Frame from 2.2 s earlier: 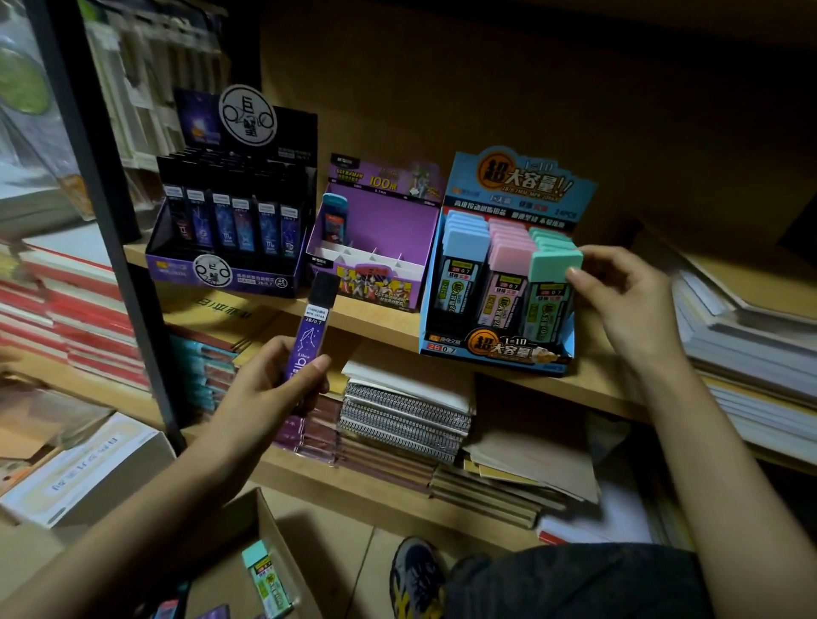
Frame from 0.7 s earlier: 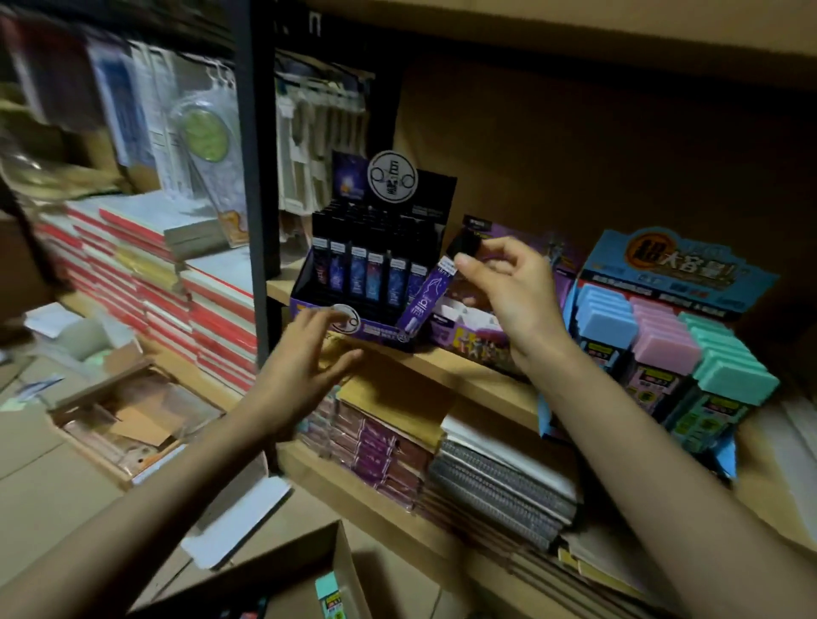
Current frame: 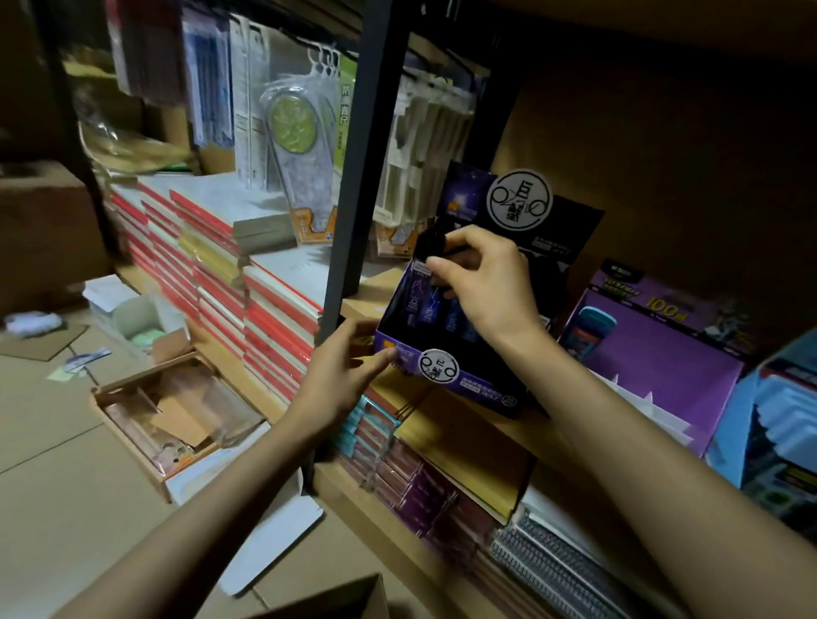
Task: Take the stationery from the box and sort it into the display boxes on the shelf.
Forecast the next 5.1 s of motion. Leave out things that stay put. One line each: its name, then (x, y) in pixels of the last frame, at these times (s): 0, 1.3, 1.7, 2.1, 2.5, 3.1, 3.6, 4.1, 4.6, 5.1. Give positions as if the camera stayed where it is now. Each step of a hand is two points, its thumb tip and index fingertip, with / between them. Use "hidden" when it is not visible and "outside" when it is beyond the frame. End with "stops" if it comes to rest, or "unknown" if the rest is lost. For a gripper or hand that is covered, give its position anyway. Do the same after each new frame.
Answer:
dark blue lead case with black cap: hidden hidden hidden hidden hidden hidden outside outside (424, 490) (413, 506)
blue starry lead case with black cap: hidden outside outside outside outside outside outside (353, 618) (333, 468) (359, 453)
indigo lead case with black cap: hidden hidden hidden hidden hidden hidden outside (267, 595) (292, 504) (325, 508)
left hand: (396, 349)/(388, 321) outside outside outside outside outside outside outside (348, 532)/(366, 519) (387, 535)/(415, 496)
right hand: (429, 258)/(430, 250) outside outside outside outside outside outside (396, 609)/(389, 584) (380, 499)/(383, 452) (370, 492)/(367, 465)

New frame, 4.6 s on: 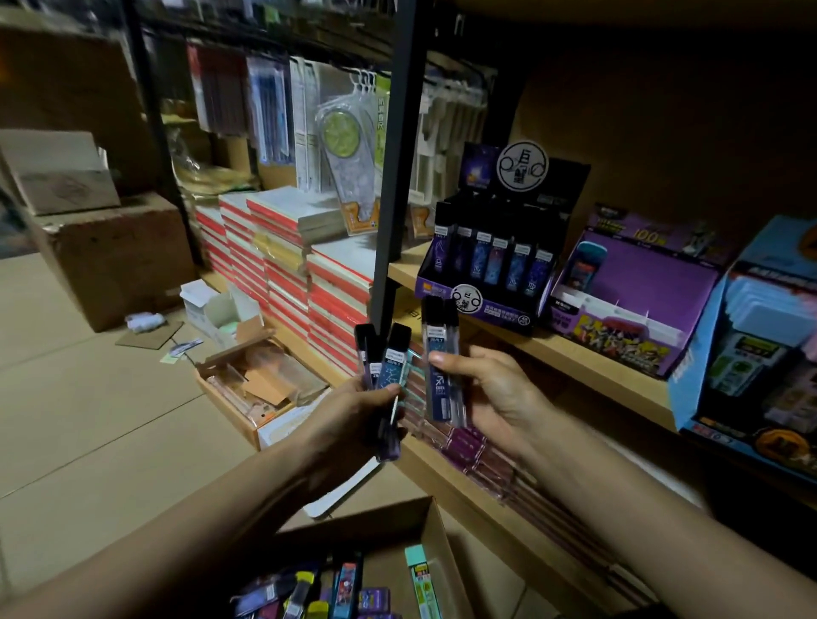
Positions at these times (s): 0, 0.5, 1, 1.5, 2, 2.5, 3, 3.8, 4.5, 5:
dark blue lead case with black cap: (456, 357) (448, 362) (473, 367) (506, 322) (471, 225) (458, 248) stops
blue starry lead case with black cap: (391, 376) (410, 361) (408, 341) (397, 317) (380, 304) (389, 310) (390, 307) (405, 306) (503, 230) (475, 254)
teal lead case with black cap: hidden hidden (396, 352) (384, 324) (366, 308) (374, 311) (376, 309) (390, 307) (378, 313) (384, 315)
indigo lead case with black cap: (368, 370) (390, 362) (379, 352) (367, 324) (346, 306) (356, 309) (358, 307) (375, 308) (364, 305) (368, 307)
left hand: (406, 389)/(417, 381) (431, 371)/(449, 361) (426, 362)/(435, 355) (410, 328)/(413, 325) (388, 313)/(390, 307) (396, 315)/(402, 314) (398, 315)/(402, 311) (413, 314)/(422, 308) (383, 305)/(396, 306) (387, 308)/(400, 309)
right hand: (426, 363)/(427, 348) (418, 357)/(416, 349) (467, 346)/(453, 340) (516, 281)/(476, 286) (480, 207)/(488, 200) (462, 231)/(469, 225) (463, 202)/(470, 203) (403, 280)/(403, 281) (517, 210)/(522, 203) (486, 236)/(489, 230)

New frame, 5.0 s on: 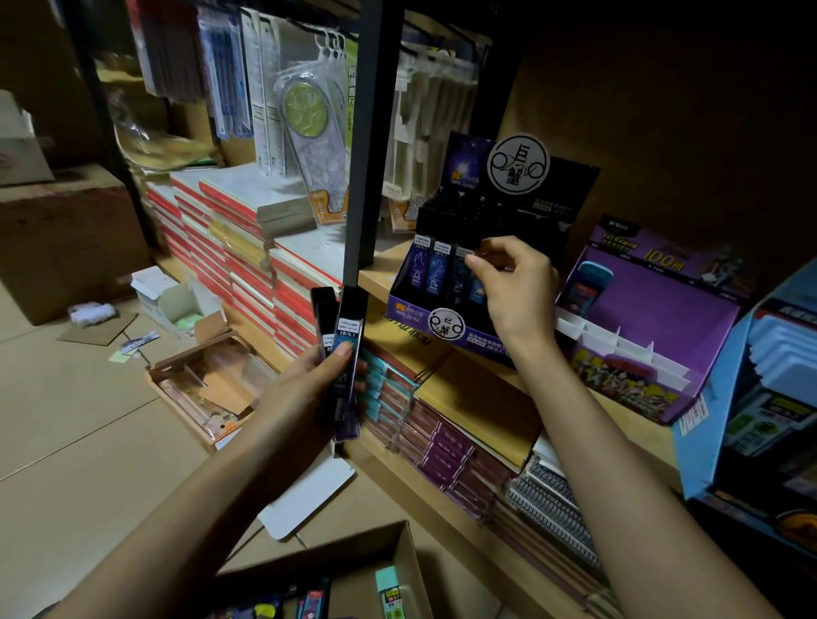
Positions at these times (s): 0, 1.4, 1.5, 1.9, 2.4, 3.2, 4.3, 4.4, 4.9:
teal lead case with black cap: (346, 351) (503, 252) (499, 257) (483, 275) (481, 281) stops
violet lead case with black cap: hidden (346, 365) (345, 363) (353, 365) (362, 369) (484, 280) (503, 290) stops
indigo lead case with black cap: (325, 342) (336, 339) (333, 334) (342, 341) (351, 348) (378, 352) (393, 367) (396, 363) (493, 332)
left hand: (349, 345)/(366, 343) (349, 333)/(375, 337) (346, 330)/(371, 335) (356, 336)/(376, 340) (368, 346)/(388, 350) (383, 350)/(406, 352) (399, 358)/(414, 365) (403, 360)/(416, 364) (453, 366)/(451, 349)
right hand: (472, 251)/(476, 243) (530, 219)/(539, 208) (519, 225)/(530, 209) (494, 246)/(498, 231) (493, 267)/(493, 282) (524, 245)/(535, 233) (522, 268)/(528, 284) (526, 262)/(521, 280) (519, 286)/(514, 290)

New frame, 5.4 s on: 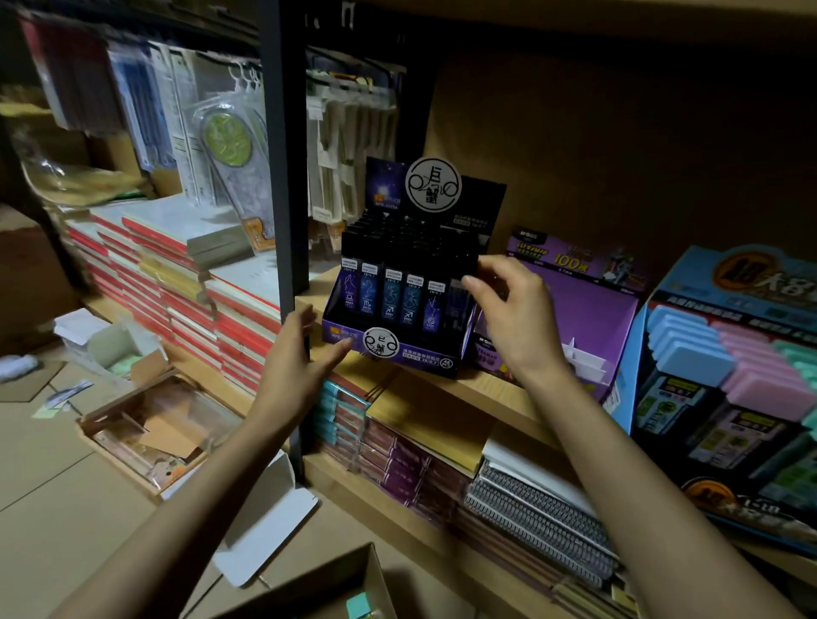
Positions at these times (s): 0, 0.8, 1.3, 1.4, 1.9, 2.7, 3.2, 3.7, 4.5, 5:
blue and red cartoon lead case: hidden hidden hidden hidden hidden outside outside outside outside (260, 616)
left hand: (351, 338)/(317, 300) (294, 416)/(301, 391) outside outside outside outside outside outside outside outside/(295, 609)
right hand: (467, 271)/(468, 253) (469, 287)/(471, 308) (372, 600)/(371, 597) outside outside outside outside outside outside (312, 618)/outside

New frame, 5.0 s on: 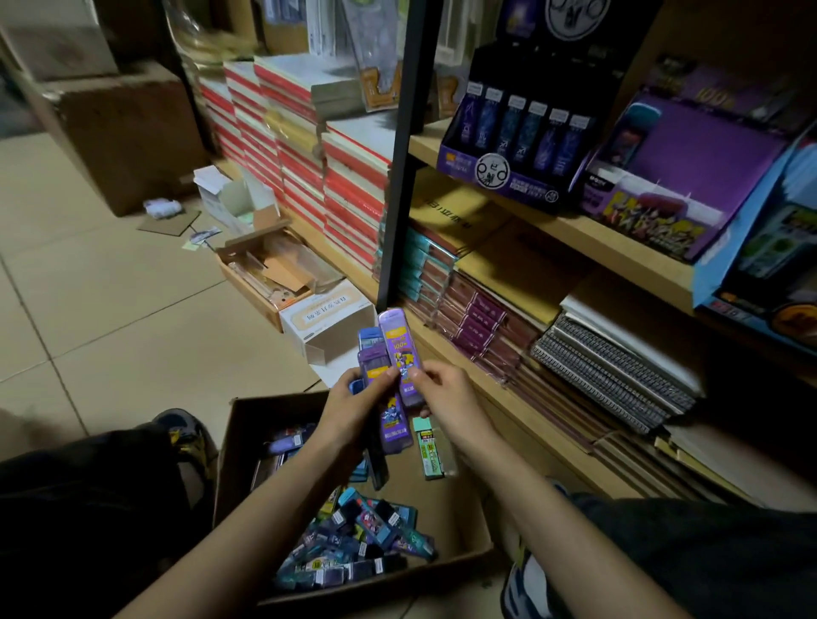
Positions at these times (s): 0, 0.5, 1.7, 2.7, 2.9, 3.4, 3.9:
purple cartoon lead case: (402, 356) (434, 308) (674, 122) (708, 32) stops
purple cartoon lead case: hidden hidden (486, 208) (504, 208) (535, 196) (685, 125) (657, 154)
purple cartoon lead case: (386, 400) (398, 345) (463, 218) (471, 228) (470, 222) (470, 220) (471, 227)
blue and red cartoon lead case: (371, 361) (405, 302) (474, 180) (484, 188) (482, 182) (477, 183) (481, 189)
left hand: (398, 372)/(393, 369) (431, 325)/(422, 312) (493, 208)/(484, 202) (506, 212)/(499, 199) (504, 203)/(493, 200) (498, 205)/(489, 194) (503, 211)/(491, 202)
right hand: (409, 369)/(400, 376) (446, 284)/(440, 287) (676, 140)/(685, 130) (514, 195)/(513, 200) (566, 170)/(566, 173) (724, 102)/(729, 89) (673, 138)/(678, 136)

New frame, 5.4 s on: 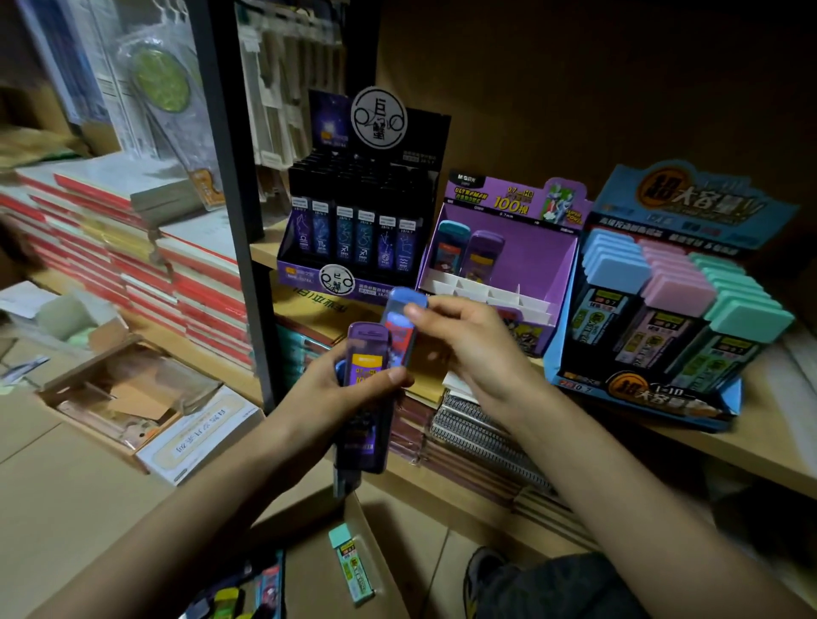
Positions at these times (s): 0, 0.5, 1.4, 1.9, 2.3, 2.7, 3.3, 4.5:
purple cartoon lead case: (364, 393) (359, 381) (353, 378) (339, 369) (363, 370) (379, 365) (376, 367) (494, 230)
blue and red cartoon lead case: (397, 334) (543, 239) (510, 275) hidden hidden hidden hidden hidden
blue and red cartoon lead case: hidden (382, 368) (389, 387) (480, 284) (538, 239) (523, 253) (512, 266) (512, 266)
dark blue cartoon lead case: (346, 431) (343, 418) (344, 423) (339, 424) (353, 429) (348, 410) (343, 416) (361, 335)
left hand: (404, 376)/(403, 351) (395, 359)/(390, 343) (392, 355)/(401, 341) (373, 339)/(387, 338) (392, 361)/(388, 355) (382, 351)/(394, 333) (385, 339)/(397, 350) (353, 287)/(366, 279)
right hand: (405, 311)/(398, 318) (559, 216)/(561, 197) (393, 322)/(389, 323) (505, 246)/(506, 234) (575, 211)/(576, 195) (548, 226)/(549, 206) (528, 247)/(530, 232) (529, 188)/(526, 176)

